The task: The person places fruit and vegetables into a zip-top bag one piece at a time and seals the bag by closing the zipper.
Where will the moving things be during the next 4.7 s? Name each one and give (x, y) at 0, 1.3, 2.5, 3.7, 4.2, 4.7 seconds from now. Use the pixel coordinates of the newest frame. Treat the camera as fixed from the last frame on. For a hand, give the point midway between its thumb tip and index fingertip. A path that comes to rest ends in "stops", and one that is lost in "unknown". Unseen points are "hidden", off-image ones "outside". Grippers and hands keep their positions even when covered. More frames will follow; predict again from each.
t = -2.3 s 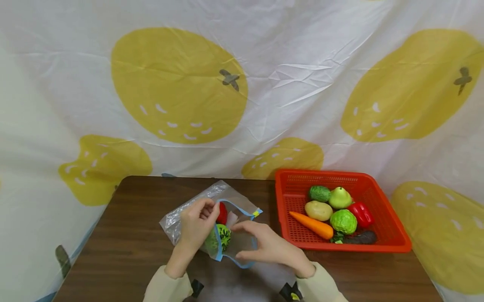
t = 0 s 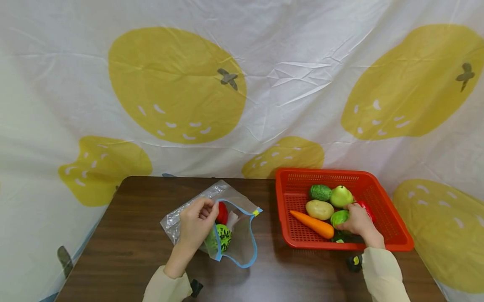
clear zip-top bag with blue zipper: (213, 221) (214, 221) (210, 218) (214, 219) (211, 207) (204, 201)
light green cabbage: (343, 221) (289, 208) (228, 214) (234, 211) (218, 198) (204, 184)
left hand: (214, 202) (216, 202) (217, 204) (220, 203) (198, 173) (187, 163)
right hand: (330, 214) (281, 204) (227, 211) (264, 213) (308, 207) (313, 206)

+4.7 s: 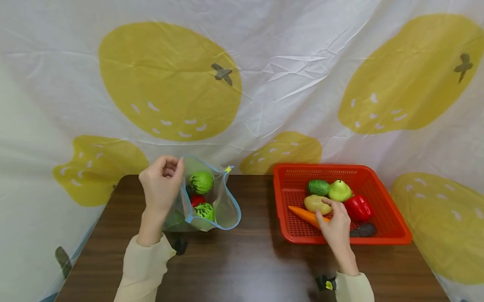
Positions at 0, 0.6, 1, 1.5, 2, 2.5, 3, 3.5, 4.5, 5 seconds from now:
red bell pepper: (358, 208) (358, 208) (358, 208) (357, 207) (357, 208) (357, 208) (357, 208) (359, 195) (233, 201) (216, 202)
left hand: (182, 161) (188, 164) (189, 165) (190, 165) (190, 165) (190, 166) (191, 166) (191, 167) (201, 168) (204, 174)
right hand: (311, 202) (346, 199) stops

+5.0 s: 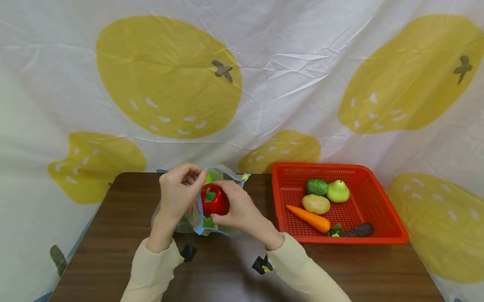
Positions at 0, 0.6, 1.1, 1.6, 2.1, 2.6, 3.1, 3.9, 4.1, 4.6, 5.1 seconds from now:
dark green round vegetable: (317, 188) (317, 188) (317, 188) (317, 188) (317, 188) (314, 188) (313, 187) (313, 178) (310, 174) (255, 184) (211, 205)
right hand: (211, 196) (200, 200) (208, 205) (268, 182) (302, 171) (302, 180) (303, 184) (302, 176) (300, 170) (253, 181) (212, 199)

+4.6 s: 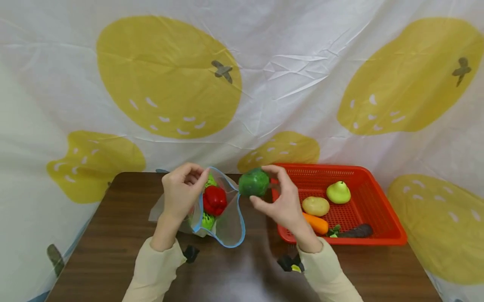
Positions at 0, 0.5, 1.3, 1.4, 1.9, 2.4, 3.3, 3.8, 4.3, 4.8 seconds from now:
dark green round vegetable: (254, 184) (209, 205) (206, 206) (206, 206) hidden hidden hidden hidden hidden hidden
yellow potato: (315, 206) (315, 206) (315, 206) (315, 206) (315, 206) (315, 206) (315, 206) (313, 197) (311, 189) (310, 182)
right hand: (252, 182) (211, 199) (201, 194) (202, 194) (225, 209) (289, 176) (302, 189) unknown

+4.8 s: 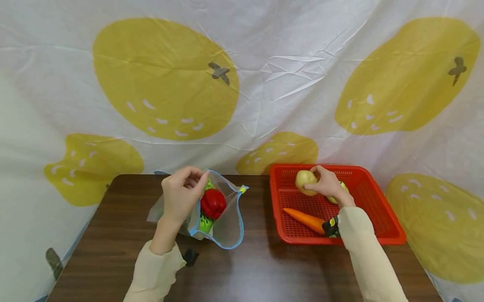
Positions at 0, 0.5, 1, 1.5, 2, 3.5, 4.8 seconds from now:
yellow potato: (307, 182) (284, 177) (236, 205) (210, 208) (205, 206) (212, 224) (212, 224)
right hand: (298, 179) (277, 174) (234, 197) (207, 203) (198, 202) (322, 162) (328, 188)

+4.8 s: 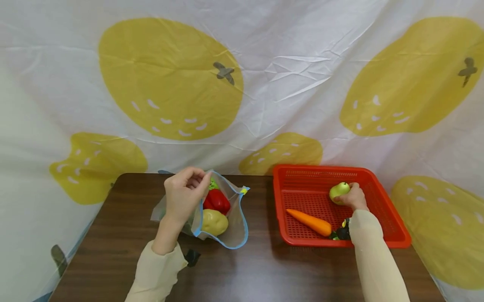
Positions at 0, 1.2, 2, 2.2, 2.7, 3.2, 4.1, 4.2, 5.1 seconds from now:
green pear: (340, 193) (336, 174) (252, 197) (231, 207) (215, 209) (212, 203) (210, 197) stops
right hand: (332, 189) (327, 172) (248, 193) (229, 202) (214, 206) (206, 194) (262, 193) (272, 191) (307, 214)

